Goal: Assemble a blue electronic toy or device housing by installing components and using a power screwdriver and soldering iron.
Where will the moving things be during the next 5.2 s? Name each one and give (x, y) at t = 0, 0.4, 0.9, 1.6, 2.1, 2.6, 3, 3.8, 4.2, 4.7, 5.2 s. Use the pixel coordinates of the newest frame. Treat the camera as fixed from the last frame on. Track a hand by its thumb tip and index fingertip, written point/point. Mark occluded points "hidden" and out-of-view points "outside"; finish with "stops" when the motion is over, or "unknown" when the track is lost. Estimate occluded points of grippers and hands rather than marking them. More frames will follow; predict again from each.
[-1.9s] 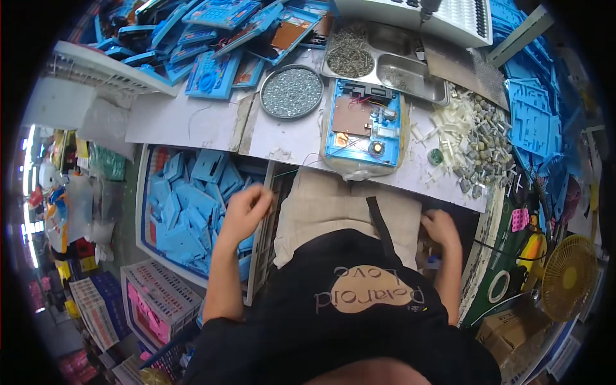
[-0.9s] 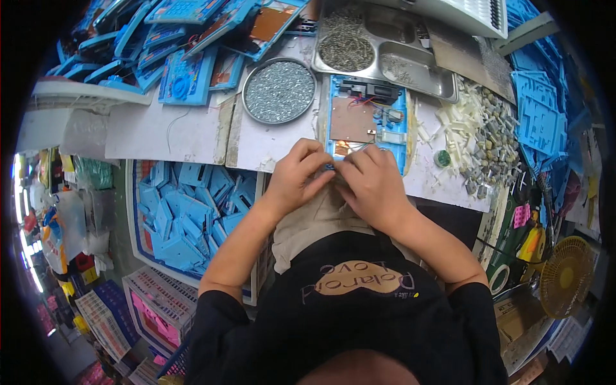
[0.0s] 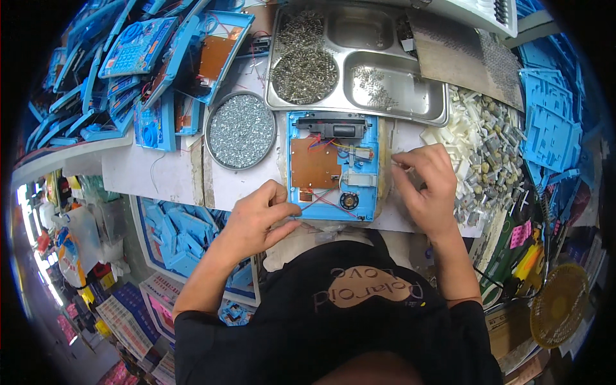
blue plastic back cover: hidden hidden (544, 112) (327, 145) (342, 109) (328, 110) (218, 109) (344, 165) (325, 165) (326, 164) (330, 165)
left hand: (293, 226)/(297, 212) (346, 161)/(356, 150) (337, 153)/(348, 147) (323, 193)/(308, 131) (313, 138)/(268, 73) (285, 157)/(258, 79) (178, 160)/(151, 123) (312, 195)/(299, 141) (300, 198)/(279, 151) (293, 204)/(277, 166) (268, 126)/(260, 111)
right hand: (394, 168)/(397, 161) (375, 158)/(385, 155) (547, 118)/(542, 102) (410, 193)/(444, 137) (397, 161)/(408, 110) (417, 173)/(442, 126) (366, 146)/(373, 129) (377, 205)/(394, 174) (362, 197)/(366, 166) (362, 205)/(357, 161) (388, 179)/(391, 142)

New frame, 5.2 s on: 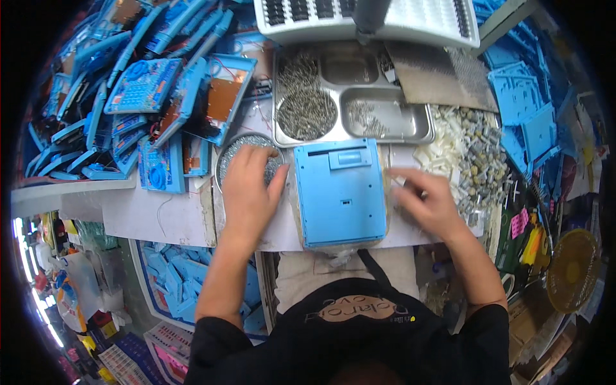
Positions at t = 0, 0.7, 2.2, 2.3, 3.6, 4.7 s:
steel compartment tray: (350, 94) (336, 80) (341, 89) stops
left hand: (281, 161)/(274, 147) (275, 129)/(271, 120) (311, 226)/(290, 189) (311, 226)/(290, 189) (313, 250)/(301, 229) (319, 254)/(316, 253)
right hand: (394, 197)/(392, 163) (385, 127)/(394, 123) (376, 214)/(379, 178) (376, 216)/(379, 178) (376, 232)/(362, 182) (334, 238)/(311, 223)

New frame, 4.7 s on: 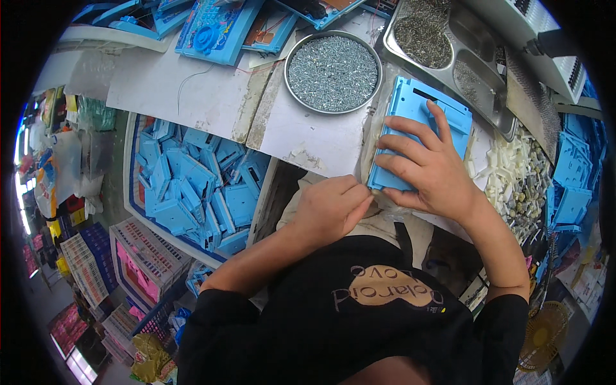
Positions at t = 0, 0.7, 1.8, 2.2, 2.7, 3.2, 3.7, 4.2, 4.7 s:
left hand: (365, 198)/(364, 195) (369, 165)/(386, 137) (379, 169)/(416, 156) (385, 170)/(423, 155) (318, 86)/(313, 82) (325, 74)/(314, 79) (398, 100)/(383, 94) (410, 96)/(386, 82) (454, 166)/(446, 166)
right hand: (391, 188)/(381, 160) (392, 185)/(395, 106) (451, 174)/(460, 155) (467, 172)/(478, 156) (353, 71)/(356, 70) (414, 63)/(419, 55) (477, 118)/(482, 113) (480, 133)/(486, 127) (459, 173)/(475, 167)

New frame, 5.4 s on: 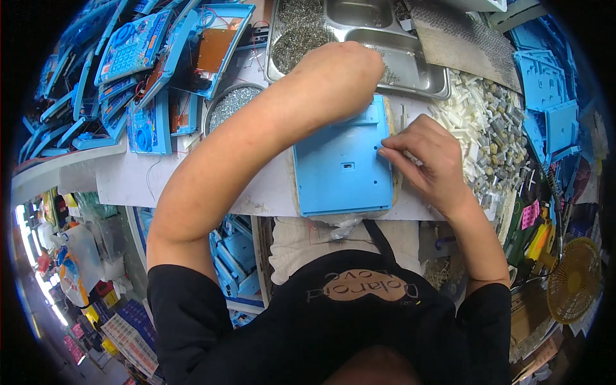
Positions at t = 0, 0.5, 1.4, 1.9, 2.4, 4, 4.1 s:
left hand: (361, 86)/(356, 80) (247, 141)/(239, 139) (253, 149)/(244, 154) (278, 179)/(270, 181) (354, 237)/(356, 230) (356, 198)/(360, 191) (352, 193)/(355, 186)
right hand: (383, 152)/(389, 144) (382, 142)/(378, 120) (357, 158)/(372, 149) (379, 191)/(389, 177) (373, 247)/(375, 223) (502, 255)/(484, 201) (498, 255)/(483, 203)

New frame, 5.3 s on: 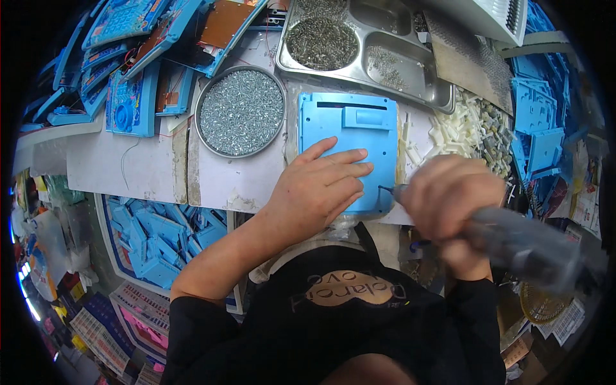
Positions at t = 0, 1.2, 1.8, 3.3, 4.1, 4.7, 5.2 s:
gray power screwdriver: (510, 241) (545, 127) (498, 52) (373, 6) (391, 79) (349, 191) (323, 243)
left hand: (358, 195)/(366, 182) (356, 197)/(365, 186) (358, 199)/(365, 187) (271, 128)/(256, 131) (300, 147)/(296, 140) (252, 124)/(246, 120) (268, 136)/(257, 131)
right hand: (437, 260)/(449, 235) (499, 149)/(489, 130) (440, 84)/(432, 75) (283, 54)/(305, 50) (405, 86)/(326, 82) (293, 225)/(307, 169) (257, 239)/(296, 203)

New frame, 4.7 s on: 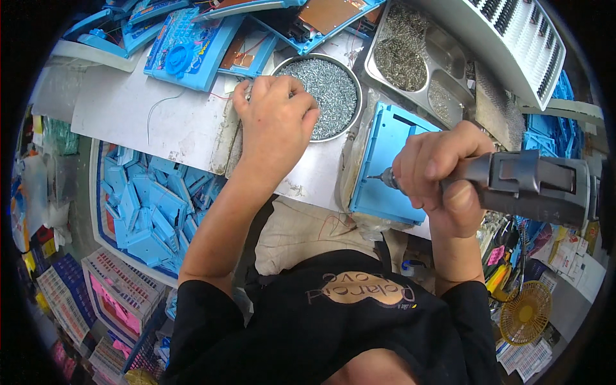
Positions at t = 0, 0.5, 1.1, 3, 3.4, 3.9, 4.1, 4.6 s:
blue housing with circuit board and speaker: (390, 166) (390, 166) (390, 166) (396, 171) (353, 156) hidden hidden hidden
blue plastic back cover: (397, 164) (397, 164) (397, 164) (399, 167) (356, 153) hidden hidden hidden
gray power screwdriver: (510, 183) (476, 214) (506, 260) (535, 249) (564, 258) (566, 147) (564, 116) (564, 116)
blue housing with circuit board: (245, 6) (245, 6) (245, 6) (245, 6) (245, 6) (245, 6) (245, 6) (380, 92)
left hand: (316, 113)/(311, 107) (332, 129)/(323, 121) (351, 205)/(359, 196) (407, 150)/(418, 127) (309, 145)/(304, 118) (150, 183)/(126, 187) (276, 39)/(256, 13) (355, 159)/(348, 150)
right hand: (445, 203)/(434, 166) (373, 217)/(395, 193) (494, 314)/(466, 248) (499, 232)/(492, 222) (566, 259)/(560, 226) (538, 144)/(551, 121) (533, 161)/(566, 157) (466, 127)/(409, 115)

